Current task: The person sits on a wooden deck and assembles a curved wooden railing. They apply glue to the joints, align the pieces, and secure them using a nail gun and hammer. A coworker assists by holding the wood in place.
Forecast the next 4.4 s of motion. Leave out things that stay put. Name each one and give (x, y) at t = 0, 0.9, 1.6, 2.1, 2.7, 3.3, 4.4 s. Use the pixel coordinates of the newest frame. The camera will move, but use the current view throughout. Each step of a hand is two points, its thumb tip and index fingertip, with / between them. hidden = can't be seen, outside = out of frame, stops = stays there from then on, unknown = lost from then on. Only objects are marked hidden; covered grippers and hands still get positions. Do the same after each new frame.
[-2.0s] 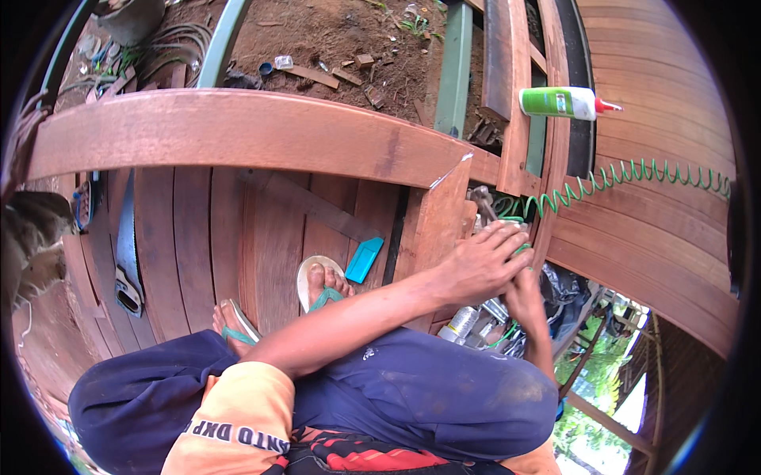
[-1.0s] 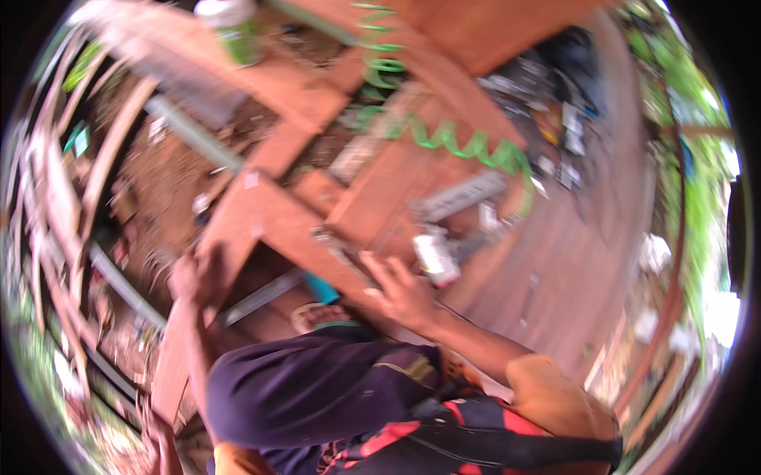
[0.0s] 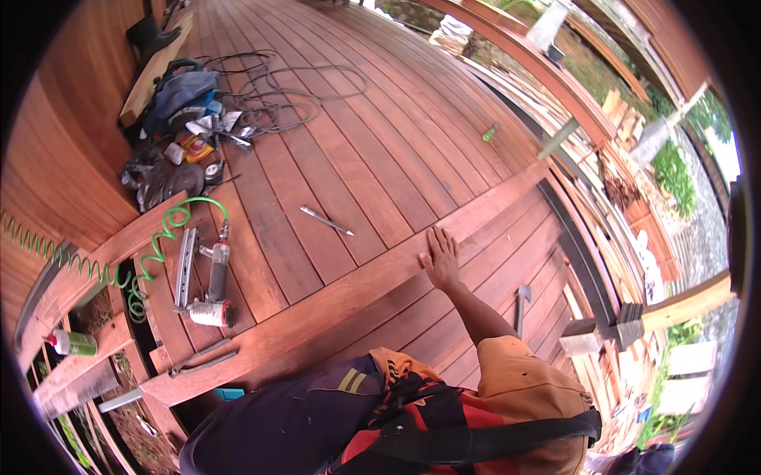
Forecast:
hatchet with dark handle: (521, 309) (522, 306) hidden hidden (154, 466) (156, 461) (158, 461)
left hand: (162, 413)/(168, 424) (171, 435)/(176, 443) (167, 439)/(162, 443) (171, 423)/(188, 439) stops
right hand: (421, 253)/(431, 229) (512, 315)/(519, 319) (486, 296)/(486, 298) (313, 79)/(316, 65) (148, 361)/(132, 376) (148, 365)/(135, 386) (153, 363)/(140, 381)

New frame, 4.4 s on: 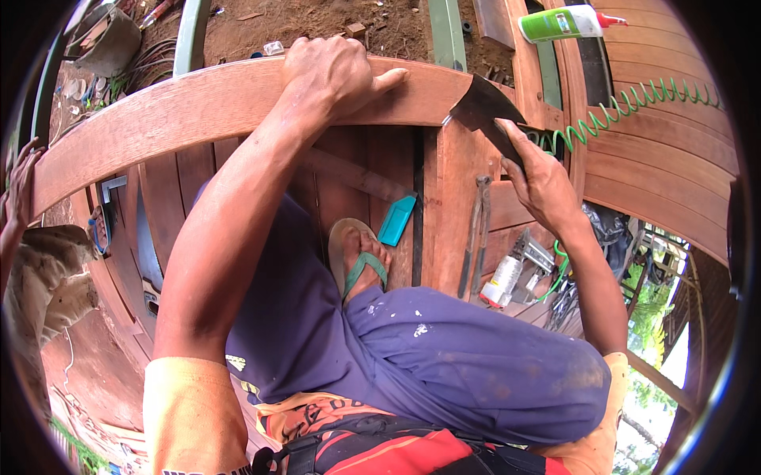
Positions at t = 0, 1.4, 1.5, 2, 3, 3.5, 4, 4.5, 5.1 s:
hatchet with dark handle: (493, 120) (500, 126) (532, 125) (559, 133) (496, 43) (493, 59) (552, 179) (532, 191) (529, 190)
try square with teal handle: (378, 190) (378, 190) (378, 190) (378, 190) (378, 190) (378, 190) (354, 184) (365, 190) (356, 155)
left hand: (400, 77)/(343, 74) (398, 84)/(338, 73) (405, 92)/(345, 67) (447, 119)/(399, 77) (424, 90)/(375, 79) (439, 75)/(402, 52) (393, 230)/(370, 213) (396, 215)/(378, 215) (425, 167)/(414, 171)
right hand: (508, 162)/(504, 117) (511, 172)/(516, 123) (525, 169)/(540, 122) (546, 162)/(563, 136) (522, 69)/(502, 43) (521, 73)/(500, 50) (542, 206)/(544, 190) (522, 218)/(526, 198) (521, 220)/(527, 199)

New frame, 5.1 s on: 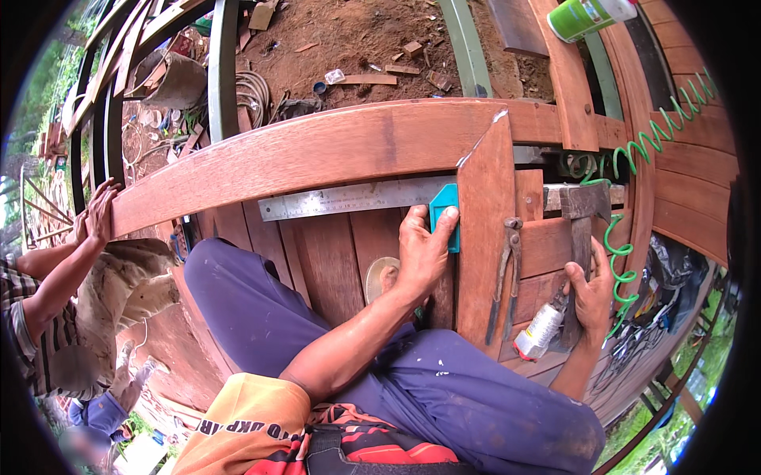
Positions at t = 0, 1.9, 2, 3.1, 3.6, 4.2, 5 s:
hatchet with dark handle: (583, 226) (578, 227) (577, 226) (434, 170) (438, 217) (431, 373) (400, 375)
try square with teal handle: (386, 197) (393, 199) (389, 199) (348, 216) (369, 219) stops
left hand: (455, 208)/(449, 210) (462, 207)/(458, 217) (465, 206)/(460, 218) (430, 234)/(425, 244) (300, 238)/(302, 242) (197, 148)/(184, 160) (196, 142)/(192, 138)
right hand: (568, 263)/(582, 235) (565, 265)/(581, 237) (566, 266)/(581, 238) (455, 230)/(445, 169) (461, 285)/(458, 251) (393, 400)/(426, 389) (507, 376)/(531, 368)

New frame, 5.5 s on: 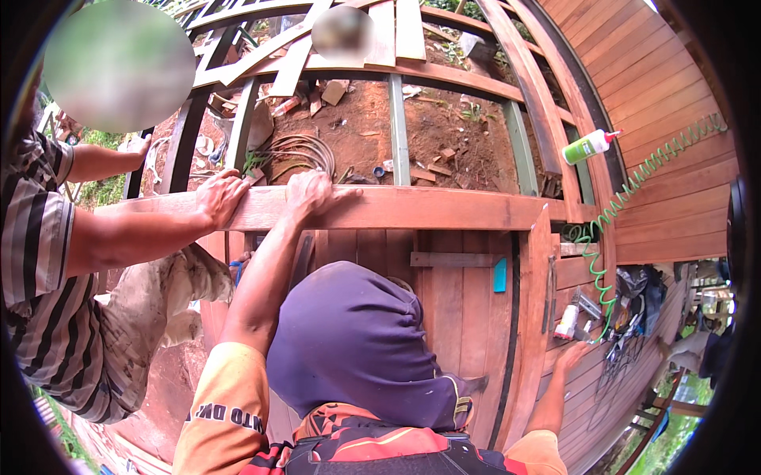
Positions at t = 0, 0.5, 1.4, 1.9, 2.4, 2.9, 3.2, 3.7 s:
pneumatic nail gun with green hose: (575, 318) (573, 315) (331, 149) (313, 182) (305, 184) (302, 182) stops
left hand: (325, 186)/(321, 180) (342, 182)/(337, 187) (314, 208)/(298, 198) (332, 218)/(322, 217) stops
right hand: (575, 343)/(581, 337) (577, 335)/(579, 324) (330, 145)/(341, 152) (317, 197)/(322, 205) (307, 201)/(314, 208) stops

